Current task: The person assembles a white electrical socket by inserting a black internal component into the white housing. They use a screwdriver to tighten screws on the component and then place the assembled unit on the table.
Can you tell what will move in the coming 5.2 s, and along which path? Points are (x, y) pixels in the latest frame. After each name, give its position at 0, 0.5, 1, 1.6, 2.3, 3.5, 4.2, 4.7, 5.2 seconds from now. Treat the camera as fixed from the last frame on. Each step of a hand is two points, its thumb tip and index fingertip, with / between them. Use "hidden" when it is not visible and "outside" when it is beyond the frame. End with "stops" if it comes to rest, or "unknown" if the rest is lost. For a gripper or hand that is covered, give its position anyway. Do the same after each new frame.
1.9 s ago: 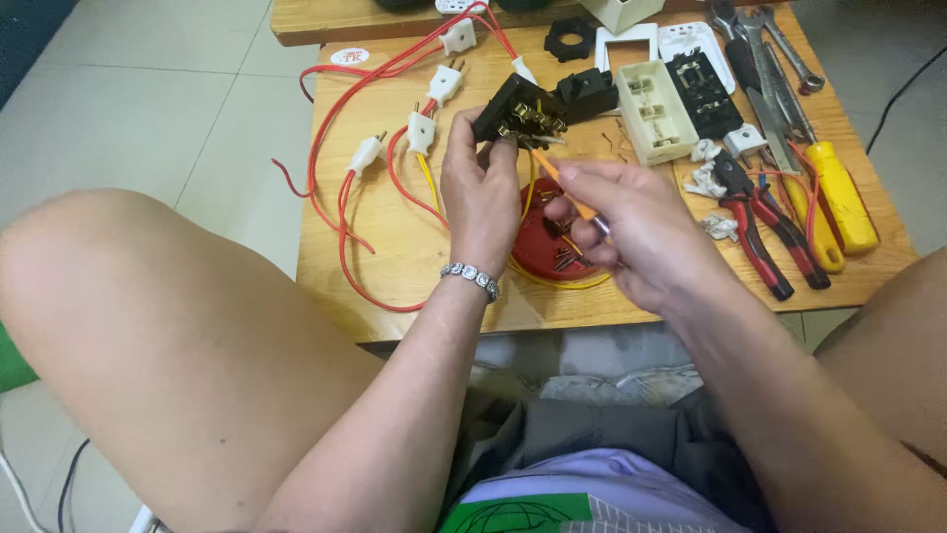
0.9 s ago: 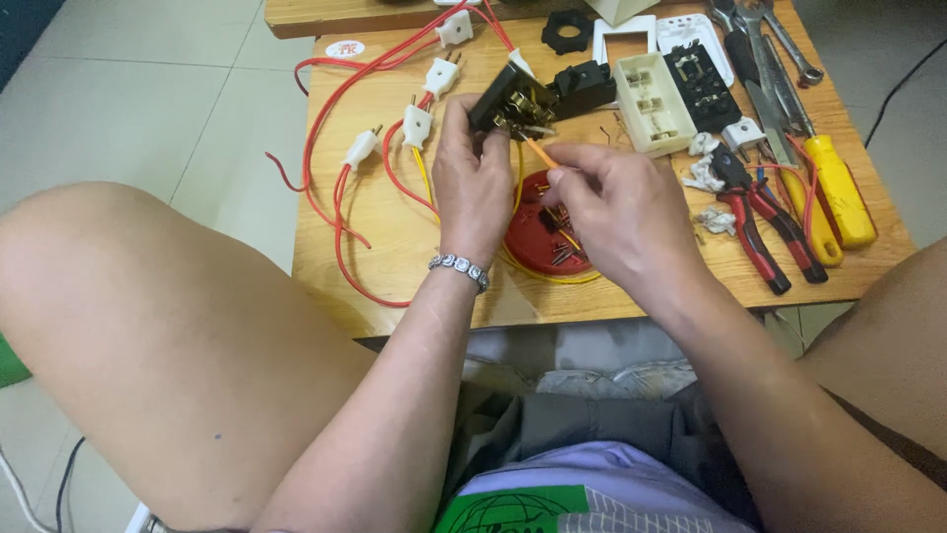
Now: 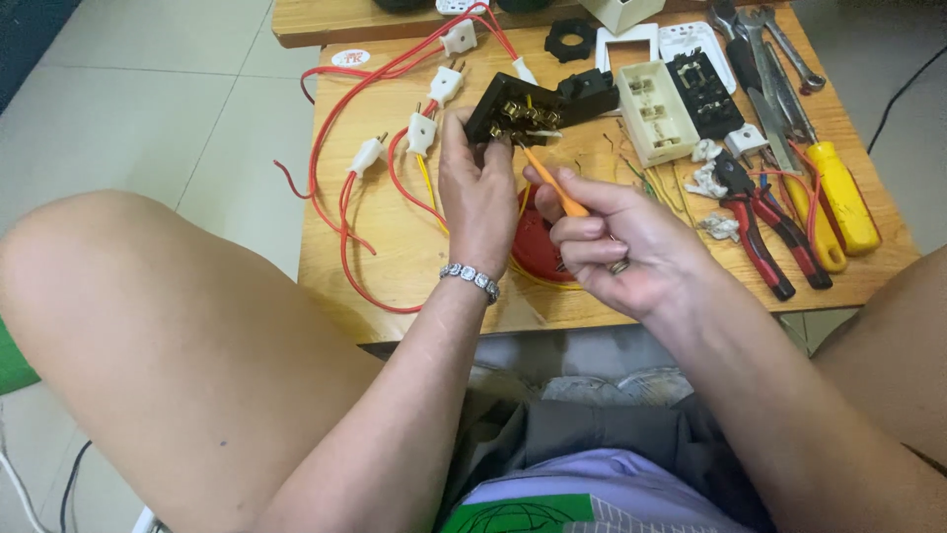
black socket base with brass terminals: (513, 113) (511, 113) (506, 115) (540, 124) (709, 49) (553, 178) (485, 136) (484, 151) (509, 148)
small orange screwdriver: (568, 203) (564, 204) (607, 192) (621, 202) (637, 213) stops
cream socket housing: (656, 111) (656, 111) (656, 111) (656, 111) (656, 111) (656, 111) (647, 102) (614, 103) (588, 148)
yellow cord with white plug: (428, 179) (428, 179) (428, 179) (428, 179) (545, 206) (444, 177) (519, 255) (529, 257) (538, 260)
left hand: (495, 142)/(493, 133) (493, 145)/(490, 126) (494, 133)/(481, 104) (501, 117)/(504, 134) (563, 218)/(551, 220) (563, 119)/(564, 140) (445, 106)/(480, 101) (447, 119)/(473, 120) (483, 121)/(509, 121)
right hand: (560, 177)/(541, 174) (557, 175)/(546, 183) (584, 159)/(562, 168) (577, 158)/(610, 96) (762, 61)/(698, 60) (590, 127)/(573, 141) (611, 154)/(611, 140) (617, 164)/(607, 136) (639, 161)/(656, 155)

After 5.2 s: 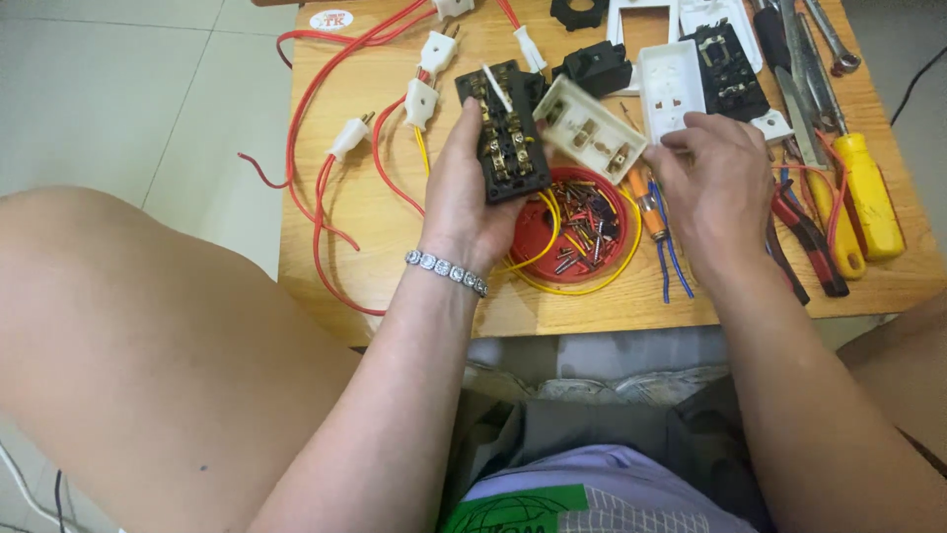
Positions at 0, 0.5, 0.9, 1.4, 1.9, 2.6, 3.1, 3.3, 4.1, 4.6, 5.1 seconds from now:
black socket base with brass terminals: (503, 132) (519, 129) (539, 132) (512, 139) (556, 153) (566, 144) (566, 130) (559, 105) (576, 73) hidden hidden
white three-outlet socket cover: (670, 89) (678, 70) (624, 95) (615, 141) (605, 176) (618, 142) (613, 139) (608, 136) (599, 134) (556, 136) (541, 134)
yellow cord with white plug: (533, 256) (427, 176) (433, 171) (430, 162) (437, 179) (444, 191) (445, 192) (445, 190) (444, 192) (439, 170) (438, 166)
left hand: (474, 101)/(504, 101) (496, 105)/(511, 103) (518, 112)/(518, 103) (481, 104)/(512, 103) (548, 114)/(568, 117) (543, 117)/(554, 94) (559, 118)/(585, 108) (554, 115)/(581, 106) (567, 113)/(580, 111) (526, 110)/(540, 114) (520, 105)/(533, 98)
right hand: (646, 147)/(664, 140) (716, 79)/(718, 106) (686, 97)/(651, 75) (664, 142)/(664, 120) (627, 157)/(650, 114) (580, 144)/(668, 50) (571, 147)/(650, 65) (564, 149)/(649, 63) (566, 161)/(646, 55) (613, 132)/(595, 124) (581, 164)/(570, 163)

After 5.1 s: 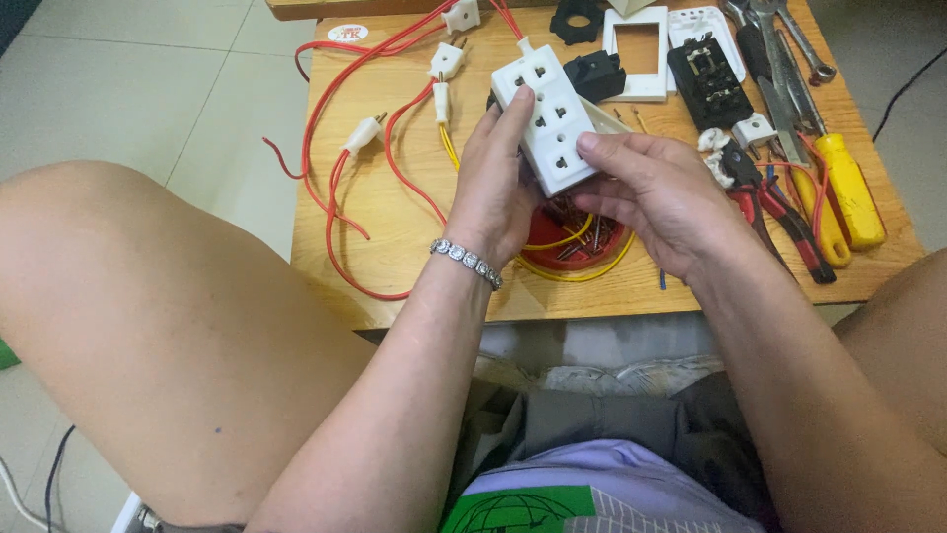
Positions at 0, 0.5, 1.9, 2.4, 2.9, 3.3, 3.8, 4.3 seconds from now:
black socket base with brass terminals: hidden hidden (610, 53) (601, 56) (534, 98) (483, 52) (494, 101) (483, 101)
white three-outlet socket cover: (546, 120) (556, 98) (638, 77) (622, 87) (570, 115) (507, 70) (521, 123) (512, 124)
yellow cord with white plug: (450, 151) (446, 154) (443, 165) (444, 161) (438, 149) (423, 158) (407, 169) (407, 165)
left hand: (527, 93)/(538, 89) (539, 76)/(546, 72) (600, 109)/(567, 66) (582, 104)/(560, 76) (581, 137)/(562, 70) (506, 105)/(494, 26) (537, 130)/(503, 91) (523, 133)/(487, 98)
right hand: (583, 143)/(573, 145) (583, 136)/(578, 127) (688, 70)/(666, 58) (680, 70)/(678, 51) (622, 104)/(613, 79) (586, 197)/(578, 200) (568, 237)/(558, 231) (597, 201)/(586, 202)

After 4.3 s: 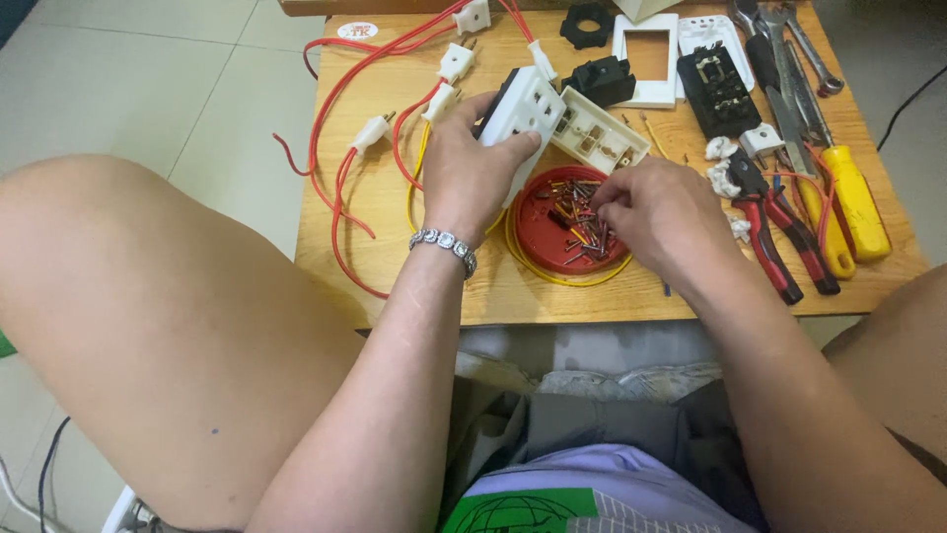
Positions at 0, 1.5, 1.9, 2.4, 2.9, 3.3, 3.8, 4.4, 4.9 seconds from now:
black socket base with brass terminals: (496, 104) hidden hidden (550, 131) (521, 112) (498, 97) (499, 100) (490, 102) (499, 102)
small orange screwdriver: (655, 207) (655, 207) (655, 207) (655, 207) (655, 207) (655, 207) (659, 179) (627, 139) (616, 146)
white three-outlet socket cover: (524, 127) (550, 136) (572, 146) (584, 155) (569, 134) (528, 122) (529, 126) (517, 119) (523, 119)
small metal screw: hidden hidden (589, 133) (582, 125) (575, 118) (537, 112) (539, 115) (527, 122) (533, 126)
left hand: (535, 137)/(499, 100) (564, 137)/(543, 110) (595, 152)/(576, 119) (598, 172)/(570, 118) (589, 141)/(551, 110) (543, 132)/(521, 99) (545, 136)/(511, 98) (528, 141)/(500, 97) (535, 146)/(505, 97)
right hand: (605, 207)/(595, 207) (630, 139)/(612, 125) (598, 144)/(603, 130) (597, 151)/(647, 113) (605, 138)/(620, 125) (645, 195)/(674, 201) (648, 193)/(666, 196) (613, 157)/(602, 147) (613, 159)/(602, 154)

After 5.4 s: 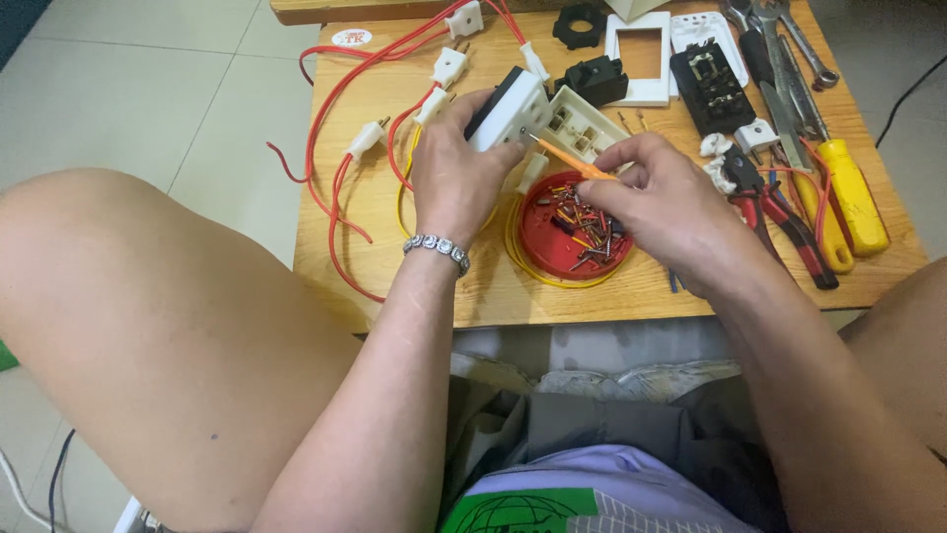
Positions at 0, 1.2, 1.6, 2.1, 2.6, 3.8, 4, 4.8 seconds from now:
black socket base with brass terminals: (493, 102) (498, 102) (500, 99) (500, 94) (508, 98) (539, 124) stops
small orange screwdriver: (587, 169) (573, 165) (572, 155) (568, 155) (574, 167) (639, 109) (637, 89) (646, 94)
white three-outlet socket cover: (511, 120) (515, 118) (517, 114) (517, 110) (524, 114) (569, 145) stops
small metal screw: (524, 130) (526, 135) (529, 131) (530, 127) (538, 132) (585, 142) stops
left hand: (519, 149)/(498, 95) (515, 154)/(499, 91) (522, 149)/(500, 86) (517, 145)/(503, 87) (526, 146)/(513, 90) (587, 164)/(559, 112) (587, 161)/(558, 124) (590, 176)/(563, 140)
right hand: (580, 183)/(595, 172) (592, 164)/(578, 194) (593, 164)/(584, 189) (579, 173)/(574, 172) (586, 168)/(563, 176) (615, 103)/(608, 125) (621, 93)/(621, 134) (616, 102)/(618, 142)

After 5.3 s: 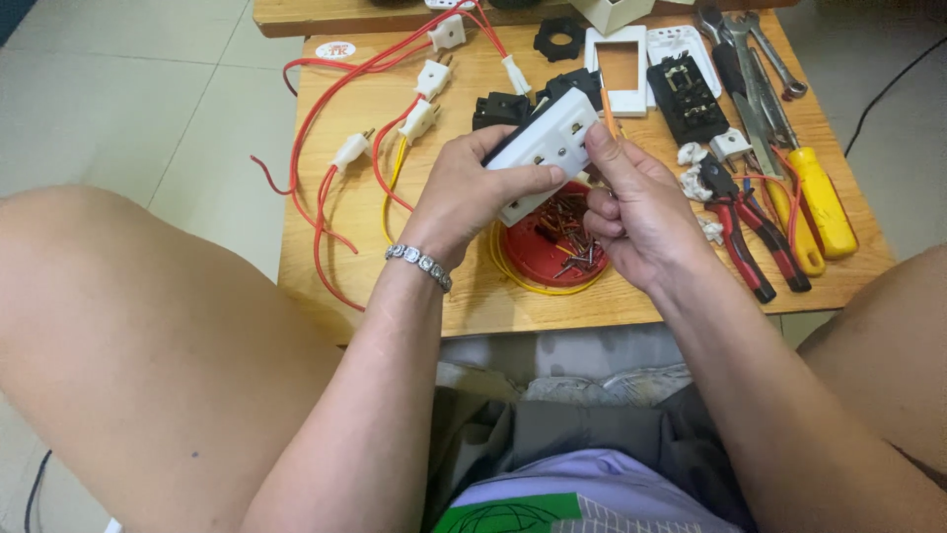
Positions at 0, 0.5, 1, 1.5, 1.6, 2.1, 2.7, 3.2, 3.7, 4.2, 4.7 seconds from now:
black socket base with brass terminals: (521, 129) (510, 119) (469, 108) (472, 108) (472, 109) (481, 121) (493, 122) stops
small orange screwdriver: (610, 118) (603, 113) (564, 167) (550, 160) (551, 159) (549, 173) (570, 200) (556, 182) (554, 177) (579, 199) (553, 176)
white three-outlet socket cover: (545, 155) (534, 140) (494, 120) (496, 120) (497, 121) (501, 134) (511, 136) stops
yellow cord with white plug: (394, 182) (389, 184) (384, 206) (384, 203) (384, 203) (384, 204) (388, 203) (388, 205) (390, 204) (395, 182) (390, 204)
small metal screw: (562, 151) (533, 138) (507, 126) (510, 128) (512, 129) (513, 148) (524, 152) stops
left hand: (571, 183)/(545, 148) (552, 159)/(524, 135) (509, 151)/(480, 129) (518, 153)/(485, 128) (519, 153)/(486, 129) (509, 167)/(481, 136) (516, 172)/(496, 133) (515, 167)/(492, 127) stops
right hand: (593, 118)/(586, 147) (588, 124)/(580, 151) (568, 184)/(554, 149) (567, 184)/(548, 157) (572, 184)/(550, 158) (573, 186)/(554, 183) (580, 190)/(563, 186) (557, 207)/(547, 185) (564, 194)/(548, 185) (566, 184)/(556, 182) (569, 184)/(556, 181)

